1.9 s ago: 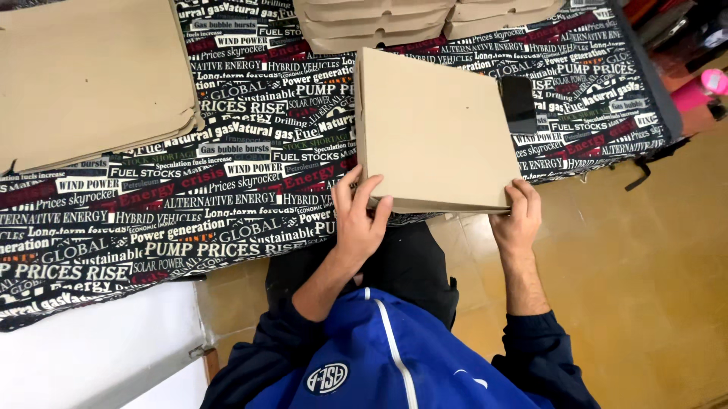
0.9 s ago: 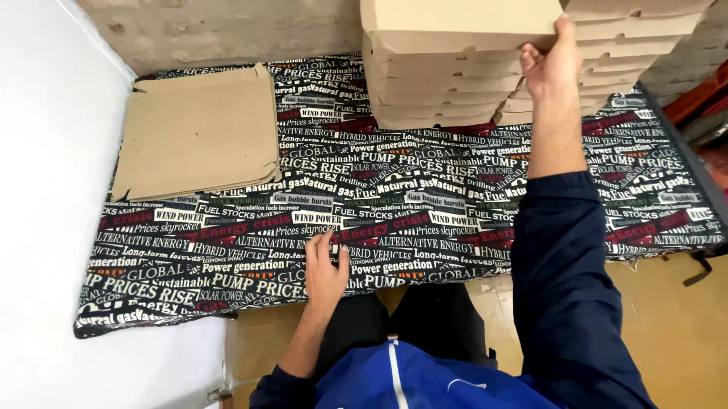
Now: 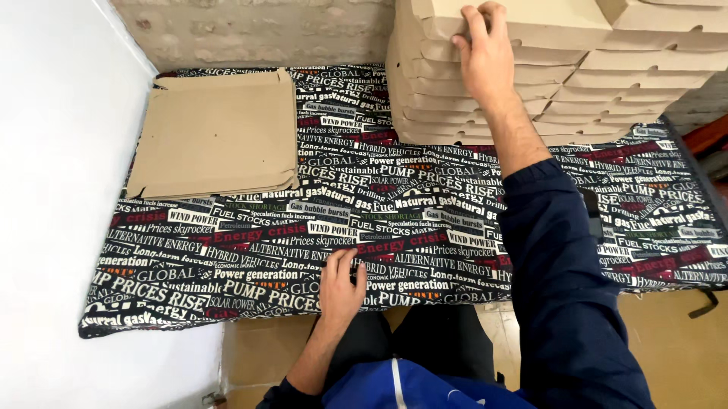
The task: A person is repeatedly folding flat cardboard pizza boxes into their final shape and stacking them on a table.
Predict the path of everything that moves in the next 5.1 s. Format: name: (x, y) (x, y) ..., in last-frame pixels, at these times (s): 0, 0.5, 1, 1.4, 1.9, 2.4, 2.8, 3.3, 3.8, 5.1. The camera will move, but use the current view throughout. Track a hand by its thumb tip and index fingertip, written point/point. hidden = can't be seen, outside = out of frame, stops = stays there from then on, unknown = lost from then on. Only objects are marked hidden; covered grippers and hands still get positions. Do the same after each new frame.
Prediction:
cardboard pizza box: (216, 133) (216, 133) (216, 162) (222, 167) (225, 163) (368, 231) (425, 250) (502, 264) (478, 222) (478, 226)
flat cardboard box blank: hidden hidden hidden hidden hidden (264, 211) (289, 214) (274, 192) (263, 211) (263, 211)
left hand: (362, 266)/(356, 251) (340, 259)/(338, 247) (274, 193)/(266, 176) (275, 189)/(263, 184) (283, 180)/(286, 177) (440, 309)/(442, 301) (389, 309)/(394, 297) (264, 238)/(281, 224) (392, 298)/(397, 275) (403, 293)/(408, 284)
right hand: (457, 38)/(465, 12) (432, 125)/(441, 98) (450, 261)/(458, 248) (453, 260)/(455, 250) (454, 262)/(456, 254) (444, 307)/(440, 291) (514, 324)/(514, 321) (599, 340)/(596, 337) (558, 298)/(561, 294) (453, 285)/(463, 271)

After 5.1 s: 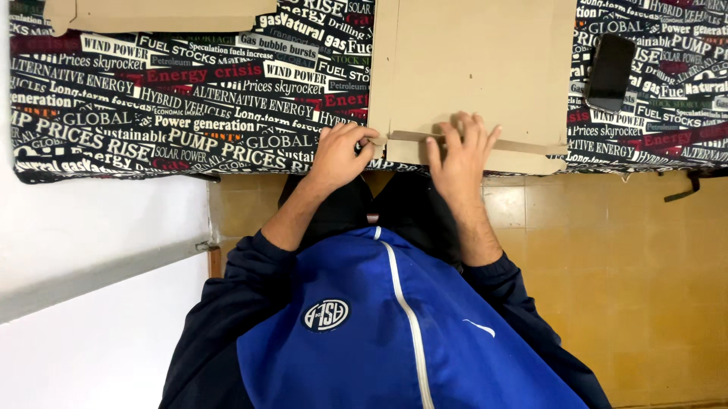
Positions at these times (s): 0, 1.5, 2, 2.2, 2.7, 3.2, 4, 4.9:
cardboard pizza box: (472, 68) (475, 63) (474, 64) (474, 64) (483, 69) (485, 69) (496, 77) (510, 82)
left hand: (370, 147)/(377, 138) (368, 141)/(382, 130) (389, 136)/(388, 131) (395, 135)/(392, 129) (396, 143)/(402, 137) (398, 147)/(406, 134) (449, 154)/(456, 144) (401, 130)/(402, 126)
right hand: (429, 141)/(443, 124) (411, 160)/(416, 146) (413, 134)/(420, 137) (414, 136)/(418, 134) (416, 136)/(419, 134) (417, 141)/(417, 123) (494, 185)/(491, 158) (426, 141)/(432, 143)

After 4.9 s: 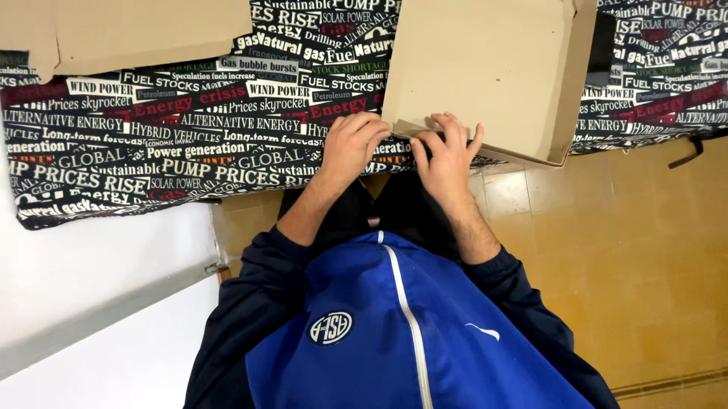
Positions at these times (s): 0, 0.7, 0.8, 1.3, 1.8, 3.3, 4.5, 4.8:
cardboard pizza box: (489, 70) (496, 66) (496, 65) (437, 100) (484, 62) (483, 57) (483, 66) (482, 67)
left hand: (388, 132)/(388, 128) (405, 133)/(407, 129) (403, 132)/(408, 125) (346, 127)/(359, 111) (458, 175)/(466, 148) (387, 124)/(389, 125) (371, 135)/(378, 119) (385, 137)/(387, 132)
right hand: (413, 140)/(421, 140) (423, 138)/(425, 130) (424, 137)/(427, 121) (409, 205)/(408, 204) (498, 176)/(500, 154) (427, 131)/(432, 130) (426, 141)/(431, 136) (427, 143)/(429, 134)

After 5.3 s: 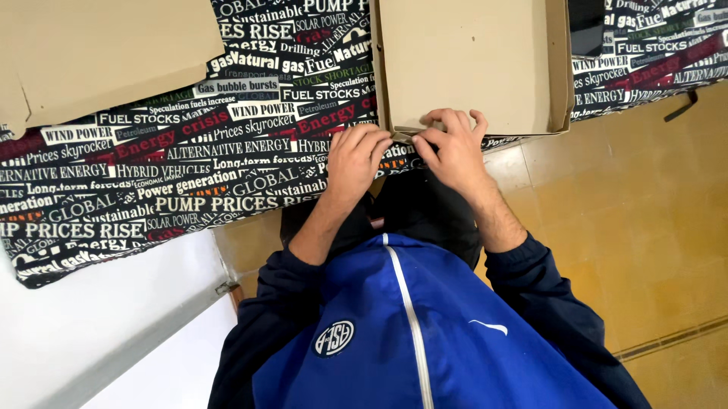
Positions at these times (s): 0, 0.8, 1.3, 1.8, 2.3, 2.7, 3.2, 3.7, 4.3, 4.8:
cardboard pizza box: (472, 59) (474, 58) (431, 75) (481, 65) (474, 67) (476, 69) (471, 71) (470, 67) (475, 53) (475, 52)
left hand: (390, 138)/(389, 134) (398, 137)/(400, 130) (364, 134)/(369, 124) (433, 144)/(439, 129) (368, 124)/(372, 121) (370, 126)/(376, 121) (368, 122)/(370, 119) (369, 122)/(371, 118) (386, 114)/(381, 114) (386, 112)/(378, 114)
right hand: (416, 138)/(422, 140) (421, 137)/(423, 127) (458, 174)/(453, 174) (473, 145)/(484, 120) (466, 140)/(485, 118) (427, 146)/(442, 122) (409, 145)/(412, 123) (408, 143)/(410, 122) (407, 142)/(410, 125) (413, 132)/(418, 116)

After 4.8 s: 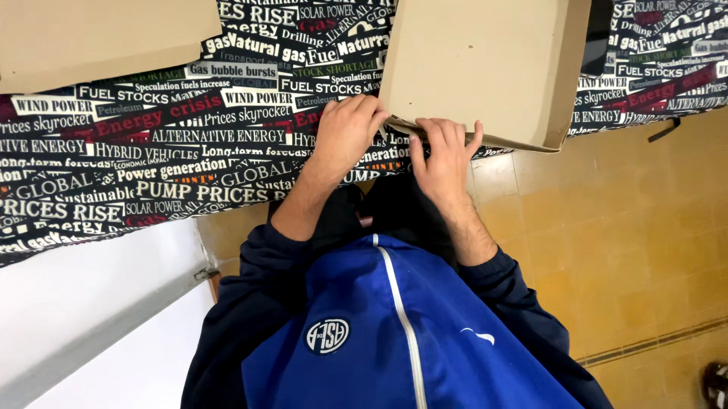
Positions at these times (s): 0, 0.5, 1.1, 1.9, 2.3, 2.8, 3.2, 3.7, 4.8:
cardboard pizza box: (483, 61) (484, 65) (489, 57) (485, 61) (488, 58) (485, 62) (483, 62) (482, 51) (471, 36)
left hand: (388, 114)/(379, 115) (391, 113)/(378, 113) (403, 112)/(390, 114) (374, 121)/(375, 114) (389, 118)/(387, 116) (391, 122)/(393, 118) (409, 124)/(384, 112) (402, 121)/(384, 105) (407, 130)/(406, 122)
right hand: (413, 136)/(419, 120) (414, 124)/(414, 124) (418, 126)/(415, 114) (410, 126)/(413, 129) (409, 131)/(413, 128) (409, 127)/(410, 126) (417, 119)/(415, 107) (411, 114)/(413, 110) (529, 27)/(531, 14)

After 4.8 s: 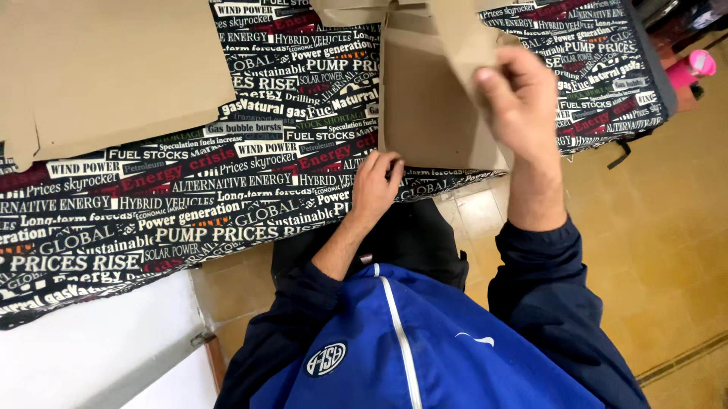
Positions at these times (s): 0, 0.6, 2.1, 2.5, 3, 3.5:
cardboard pizza box: (444, 85) (501, 102) (461, 85) (459, 93) (457, 99) (506, 41)
left hand: (401, 163)/(399, 158) (434, 199)/(416, 167) (398, 147)/(390, 124) (395, 146)/(389, 123) (413, 160)/(396, 137) (411, 196)/(400, 166)
right hand: (485, 73)/(485, 66) (605, 153)/(626, 132) (509, 165)/(524, 156) (511, 172)/(533, 145) (499, 178)/(518, 148) (521, 135)/(550, 121)

